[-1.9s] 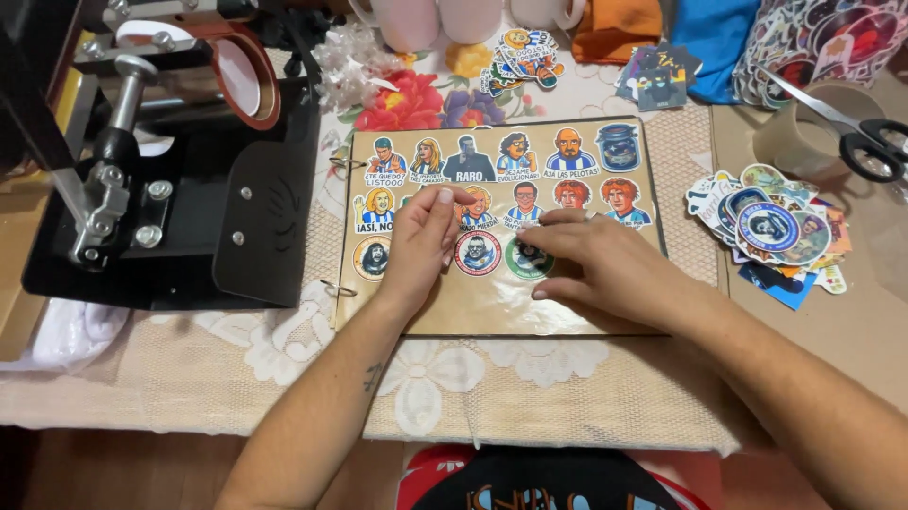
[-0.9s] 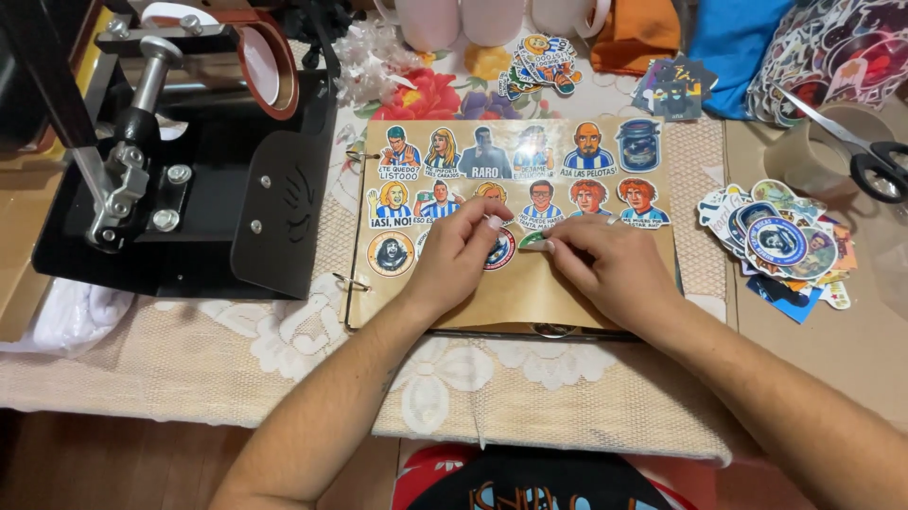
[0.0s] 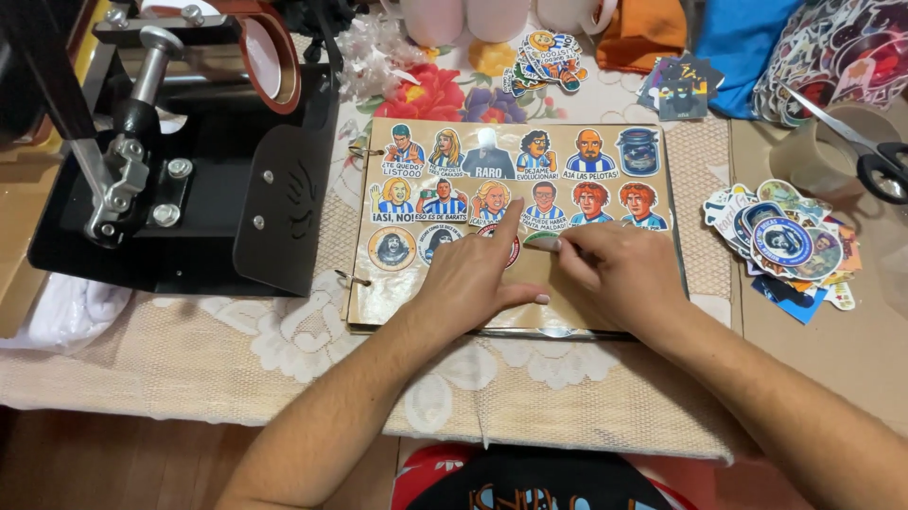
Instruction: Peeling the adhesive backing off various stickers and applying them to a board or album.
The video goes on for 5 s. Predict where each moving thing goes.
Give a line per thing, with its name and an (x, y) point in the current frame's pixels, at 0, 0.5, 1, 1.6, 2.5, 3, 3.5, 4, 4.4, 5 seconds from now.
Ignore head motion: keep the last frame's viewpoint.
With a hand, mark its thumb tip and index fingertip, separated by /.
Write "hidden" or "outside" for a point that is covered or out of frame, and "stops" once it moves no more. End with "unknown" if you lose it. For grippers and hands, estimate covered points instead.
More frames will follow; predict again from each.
round green-rimmed sticker: (542, 241) (559, 225) (538, 242) (555, 256) (535, 271) (547, 270) (544, 269) (537, 271) (541, 274) (635, 211)
left hand: (546, 299)/(517, 201) (499, 223)/(525, 205) (519, 230)/(528, 243) (544, 254)/(554, 242) (558, 284)/(524, 260) (540, 261)/(539, 266) (535, 257)/(543, 265) (547, 284)/(525, 279) (536, 269)/(529, 281) (504, 227)/(525, 214)
right hand: (564, 240)/(561, 241) (589, 214)/(576, 220) (552, 261)/(539, 240) (565, 259)/(553, 282) (558, 270)/(561, 294) (566, 263)/(578, 287) (562, 265)/(575, 287) (549, 273)/(568, 297) (557, 274)/(584, 293) (642, 220)/(658, 244)

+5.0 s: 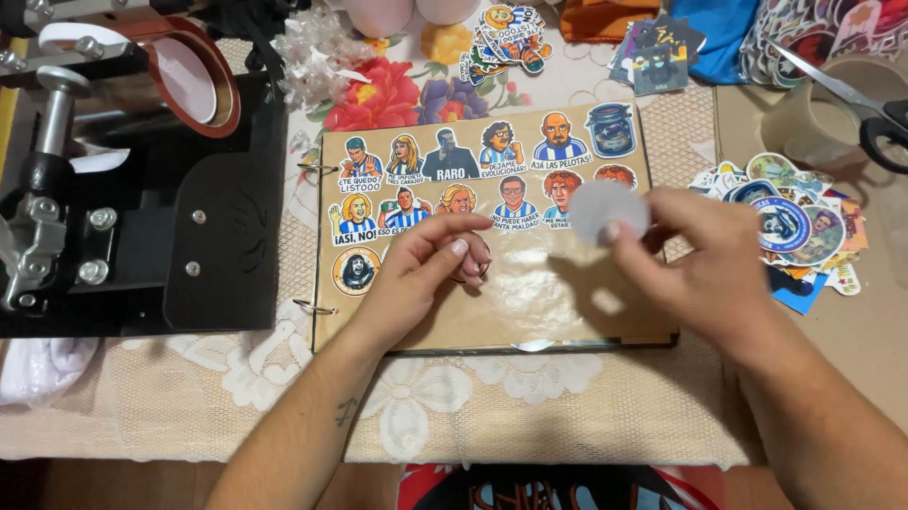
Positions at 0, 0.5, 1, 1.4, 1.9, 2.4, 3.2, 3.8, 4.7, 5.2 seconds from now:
round green-rimmed sticker: (607, 214) (785, 241) (801, 241) stops
round red-rimmed sticker: (470, 265) (470, 265) (470, 265) (461, 256) (459, 262) (503, 278) (497, 286) (516, 283) (796, 226) (811, 208)
left hand: (465, 243)/(489, 226) (374, 221)/(400, 211) (464, 318)/(447, 232) (452, 328)/(443, 222) (455, 329)/(446, 219) (473, 275)/(486, 269) (506, 282)/(495, 297) (477, 286)/(517, 273) (438, 235)/(456, 210) (323, 226)/(334, 219)
right hand: (615, 226)/(635, 250) (822, 261)/(797, 197) (472, 278)/(451, 219) (462, 253)/(449, 215) (471, 256)/(462, 253) (538, 290)/(528, 310) (519, 284)/(512, 297) (536, 277)/(534, 296) (843, 259)/(815, 221) (446, 317)/(425, 282)

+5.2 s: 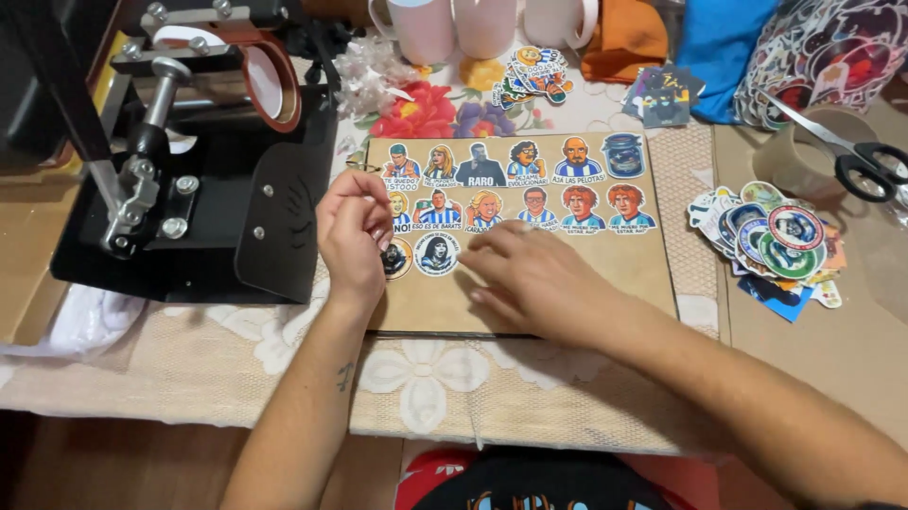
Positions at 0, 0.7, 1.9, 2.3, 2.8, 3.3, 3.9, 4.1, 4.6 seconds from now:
round black-and-white portrait sticker: (436, 254) (436, 253) (504, 242) (512, 243) (514, 244) (520, 240) (507, 274) stops
left hand: (374, 205)/(385, 199) (385, 211)/(396, 224) (485, 248)/(484, 265) (493, 239)/(498, 264) (494, 242)/(497, 265) (488, 231)/(505, 267) (526, 283)/(508, 284) (526, 284)/(506, 287) (525, 280)/(496, 296)
right hand: (477, 292)/(459, 261) (437, 254)/(432, 234) (541, 230)/(528, 229) (538, 253)/(521, 254) (550, 238)/(535, 215) (546, 243)/(545, 242) (519, 265)/(511, 263) (525, 263)/(521, 263) (529, 269)/(524, 271)

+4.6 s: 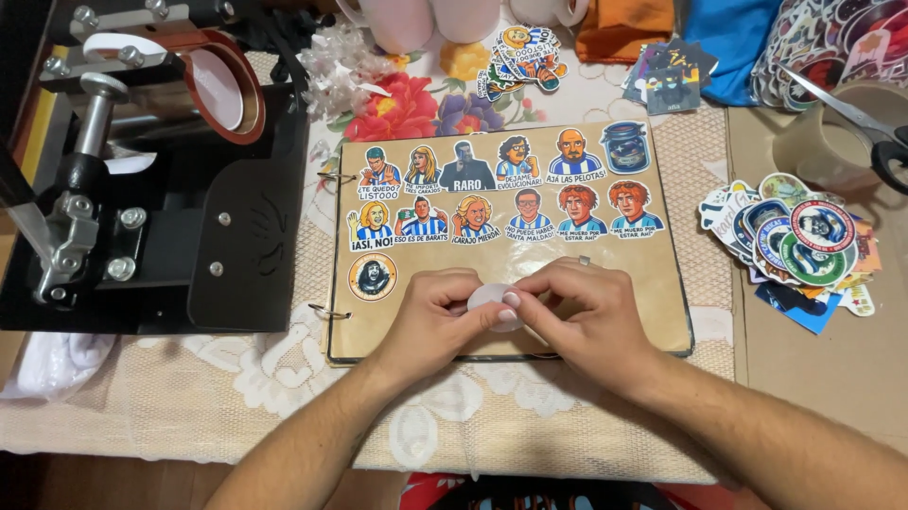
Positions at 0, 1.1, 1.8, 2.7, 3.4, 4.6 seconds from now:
round black-and-white portrait sticker: (494, 303) (494, 309) (543, 259) (538, 249) (542, 307) (588, 298)
left hand: (512, 306)/(482, 324) (513, 305)/(486, 326) (477, 273)/(503, 278) (482, 281)/(507, 251) (473, 283)/(496, 282) (401, 301)/(373, 292)
right hand: (516, 296)/(511, 298) (513, 294)/(506, 296) (564, 243)/(560, 242) (562, 251)/(561, 239) (564, 277)/(570, 297) (606, 268)/(617, 289)

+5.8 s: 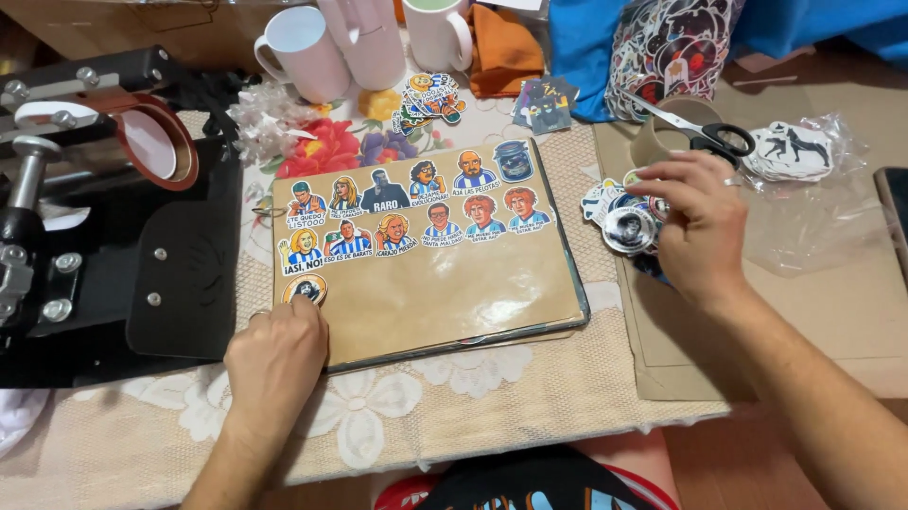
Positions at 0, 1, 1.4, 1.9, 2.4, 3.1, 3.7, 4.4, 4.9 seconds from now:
round orange-rimmed sticker: (304, 292) (310, 283) (309, 281) (327, 266) (433, 261) (420, 286) (426, 274) (428, 266) (442, 248)
left hand: (292, 307)/(299, 338) (299, 289)/(297, 323) (298, 295)/(291, 313) (308, 270)/(320, 267) (421, 254)/(431, 260) (415, 305)/(420, 298) (441, 281)/(437, 285) (419, 276)/(438, 284) (429, 261)/(436, 277)
right hand: (684, 209)/(633, 189) (380, 332)/(352, 324) (379, 333)/(352, 325) (384, 291)/(362, 284) (455, 255)/(449, 263) (464, 309)/(455, 308) (460, 283)/(454, 284) (461, 264)/(462, 271) (477, 252)/(478, 253)

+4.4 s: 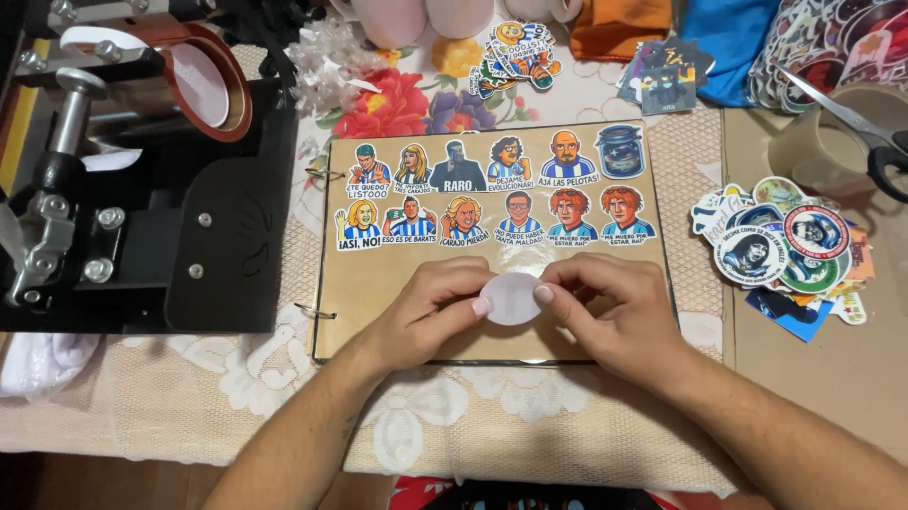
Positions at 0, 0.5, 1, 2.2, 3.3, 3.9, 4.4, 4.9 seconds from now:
round orange-rimmed sticker: (511, 297) (529, 273) (769, 258) hidden (762, 256) stops
dark blue jar-shaped sticker: (620, 150) (620, 150) (620, 150) (639, 112) (505, 284) (518, 293) (502, 309) (552, 277)
left hand: (489, 294)/(510, 304) (501, 272)/(506, 291) (497, 301)/(532, 295) (516, 333)/(527, 325) (500, 283)/(492, 304) (509, 297)/(511, 302) (521, 315)/(505, 319) (480, 282)/(507, 270)
right hand: (542, 285)/(542, 294) (563, 272)/(563, 274) (766, 285)/(766, 274) (670, 86)/(681, 128) (524, 285)/(522, 301) (541, 285)/(537, 317) (525, 297)/(521, 323) (572, 259)/(574, 296)

